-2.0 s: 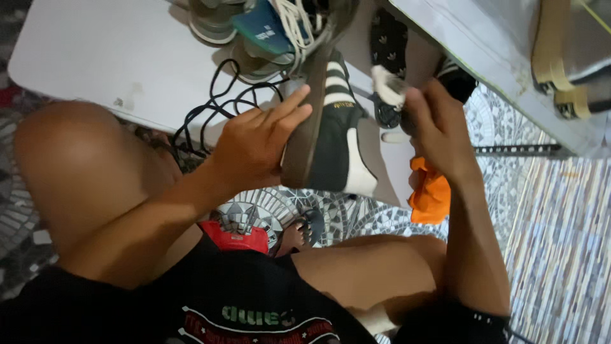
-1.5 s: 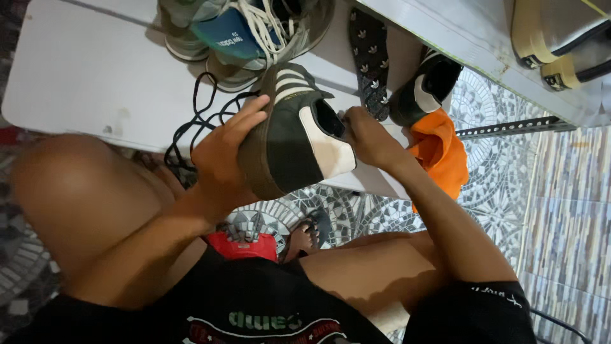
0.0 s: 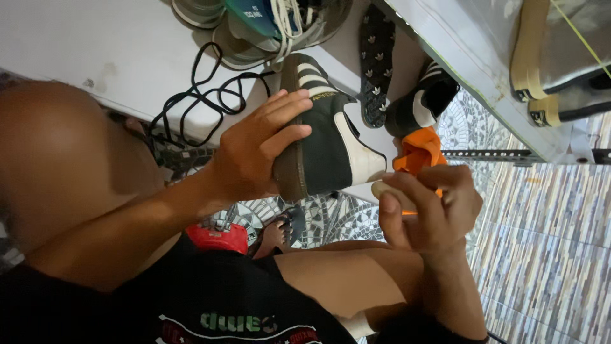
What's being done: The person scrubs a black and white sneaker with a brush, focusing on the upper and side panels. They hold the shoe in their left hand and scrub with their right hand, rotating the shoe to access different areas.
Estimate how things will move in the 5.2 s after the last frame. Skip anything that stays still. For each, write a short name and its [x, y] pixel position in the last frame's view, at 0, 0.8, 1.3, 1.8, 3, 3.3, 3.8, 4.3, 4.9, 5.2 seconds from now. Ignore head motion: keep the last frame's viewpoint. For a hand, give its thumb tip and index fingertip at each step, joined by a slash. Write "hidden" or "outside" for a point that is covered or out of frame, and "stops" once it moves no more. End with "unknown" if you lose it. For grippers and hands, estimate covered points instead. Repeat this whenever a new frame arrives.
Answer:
black sneaker with white stripes and gum sole: [323, 134] [313, 120] [309, 125] [310, 119] [323, 130] [327, 135] [329, 140] [329, 145] [322, 143] [320, 147]
small white cleaning eraser block: [382, 190] [358, 174] [374, 167] [391, 160] hidden hidden hidden [401, 130] [378, 173] [357, 135]
left hand: [318, 175]/[306, 129] [315, 166]/[295, 110] [310, 159]/[296, 116] [308, 159]/[284, 100] [309, 172]/[309, 120] [319, 188]/[316, 128] [313, 161]/[323, 139] [307, 162]/[321, 157] [309, 163]/[322, 153] [317, 166]/[316, 158]
right hand: [392, 193]/[388, 174] [378, 166]/[368, 162] [385, 132]/[377, 136] [416, 144]/[412, 148] [350, 130]/[358, 137] [380, 132]/[382, 134] [372, 129]/[387, 147] [407, 134]/[403, 117] [365, 178]/[369, 160] [347, 138]/[350, 122]

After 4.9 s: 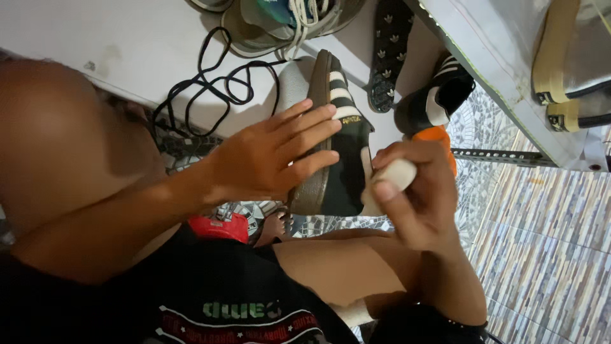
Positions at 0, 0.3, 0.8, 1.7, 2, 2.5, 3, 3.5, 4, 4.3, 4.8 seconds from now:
small white cleaning eraser block: [394, 177] [375, 136] [364, 127] [374, 123] [363, 159] [369, 151] [364, 134] [368, 119] [403, 95] [381, 129] hidden
left hand: [321, 163]/[335, 153] [328, 165]/[329, 157] [328, 171]/[336, 168] [318, 165]/[334, 155] [307, 157]/[331, 152] [319, 163]/[339, 158] [318, 166]/[337, 156] [318, 162]/[336, 154] [319, 157]/[336, 149] [314, 148]/[335, 136] [320, 152]/[336, 130]
right hand: [381, 182]/[385, 162] [364, 138]/[367, 121] [351, 134]/[352, 116] [362, 128]/[365, 113] [353, 165]/[346, 146] [353, 161]/[352, 137] [350, 142]/[347, 118] [355, 125]/[356, 102] [386, 98]/[389, 81] [378, 139]/[379, 125] [395, 125]/[400, 118]

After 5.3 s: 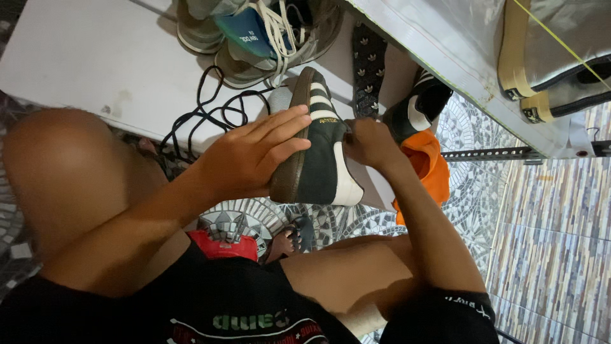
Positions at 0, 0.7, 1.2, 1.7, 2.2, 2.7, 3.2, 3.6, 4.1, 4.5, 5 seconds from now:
white-headed brush with black handle: hidden [378, 108] [345, 200] [348, 168] [354, 140] [363, 131] [349, 136] [347, 128] [353, 124] [361, 133] [350, 148]
left hand: [304, 163]/[310, 140] [302, 161]/[311, 143] [300, 162]/[316, 152] [299, 154]/[316, 137] [296, 154]/[315, 140] [298, 156]/[314, 139] [294, 153]/[313, 139] [291, 155]/[312, 139] [289, 153]/[309, 142] stops
right hand: [338, 138]/[346, 140] [385, 112]/[376, 112] [331, 162]/[326, 159] [341, 122]/[347, 125] [354, 96]/[364, 95] [366, 89]/[376, 97] [347, 98]/[351, 95] [347, 100]/[349, 95] [361, 95]/[366, 87] [362, 99]/[366, 89] [336, 118]/[347, 106]

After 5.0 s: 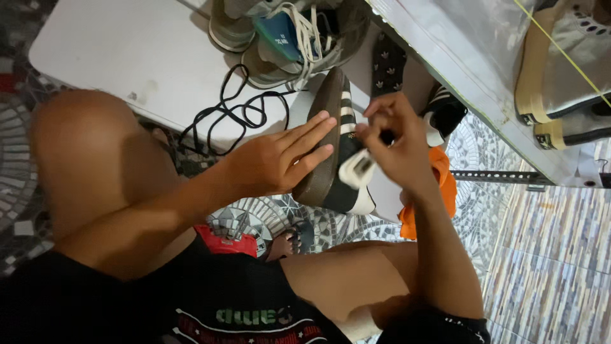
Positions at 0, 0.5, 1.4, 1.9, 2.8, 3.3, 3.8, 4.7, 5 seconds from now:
black sneaker with white stripes and gum sole: [334, 151] [339, 153] [356, 184] [392, 153] [391, 142] [401, 162] [384, 168] [386, 163] [395, 119]
white-headed brush with black handle: [368, 156] [380, 132] [403, 152] [439, 133] [410, 176] [432, 131] [437, 162] [428, 123] [429, 125]
left hand: [309, 152]/[332, 145] [316, 166]/[332, 143] [337, 216]/[364, 155] [416, 100]/[438, 95] [403, 122]/[413, 102] [392, 144]/[400, 116] [390, 152]/[394, 144] [379, 149]/[384, 139] [384, 124]/[371, 94]
right hand: [358, 125]/[369, 114] [375, 104]/[379, 96] [406, 105]/[422, 108] [450, 88]/[463, 90] [422, 121]/[433, 120] [463, 100]/[473, 105] [459, 114]/[462, 115] [454, 81]/[459, 85] [463, 83]/[447, 84]

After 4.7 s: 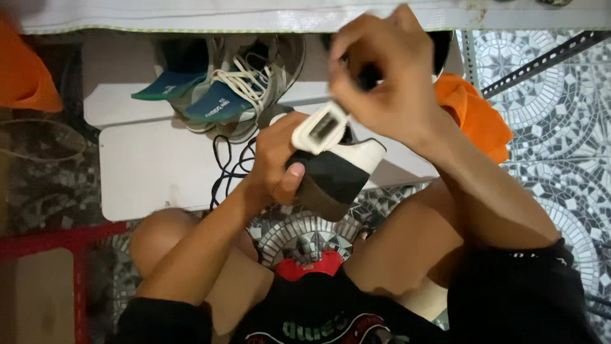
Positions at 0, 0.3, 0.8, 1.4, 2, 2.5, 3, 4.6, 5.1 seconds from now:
black sneaker with white stripes and gum sole: [327, 164] [308, 126] [307, 142] [301, 128] [299, 126] [296, 125] [295, 126] [296, 133] [290, 139]
white-headed brush with black handle: [337, 110] [347, 107] [339, 139] [305, 173] [309, 168] [305, 171] [316, 169] [331, 148] [332, 154]
left hand: [297, 166]/[324, 139] [285, 144]/[283, 115] [293, 117]/[308, 117] [304, 124]/[313, 144] [299, 121]/[308, 141] [298, 121]/[305, 142] [281, 110]/[296, 130] [279, 112]/[297, 134] [263, 112]/[282, 130]
right hand: [334, 61]/[337, 63] [342, 56]/[339, 61] [336, 96]/[341, 96] [313, 139]/[320, 145] [354, 138]/[322, 156] [300, 139]/[303, 123] [369, 133]/[313, 122] [377, 111]/[347, 104] [338, 102]/[337, 93]

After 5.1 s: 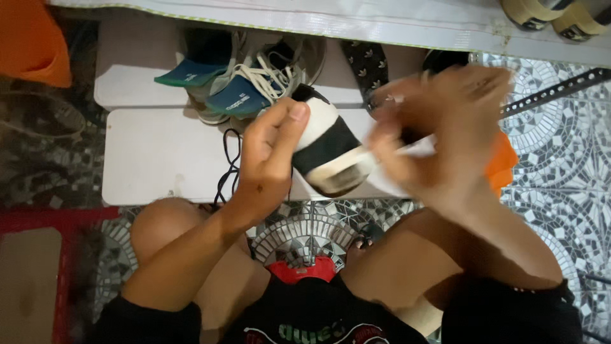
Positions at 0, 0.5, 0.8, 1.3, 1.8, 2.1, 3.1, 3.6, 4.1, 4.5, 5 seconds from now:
black sneaker with white stripes and gum sole: [325, 141] [295, 159] [287, 166] [288, 177] [287, 174] [289, 176] [292, 172] stops
white-headed brush with black handle: [363, 161] [321, 158] [314, 174] [322, 196] [331, 179] [329, 166] [330, 172] [333, 169] [332, 191] [339, 170] [335, 180]
left hand: [303, 111]/[316, 131] [266, 128]/[262, 163] [252, 147]/[281, 151] [243, 151]/[275, 181] [246, 154]/[277, 180] [247, 154]/[278, 173] [253, 151]/[283, 171] [255, 153]/[285, 170] [254, 148]/[286, 155] [253, 144]/[286, 163] [252, 140]/[283, 165]
right hand: [376, 110]/[378, 101] [330, 105]/[341, 91] [330, 134]/[333, 121] [326, 151]/[340, 133] [335, 143]/[344, 146] [328, 134]/[344, 121] [325, 141]/[346, 122] [334, 138]/[353, 121] [335, 152]/[359, 136] [340, 131]/[359, 117] [325, 146]/[343, 126]

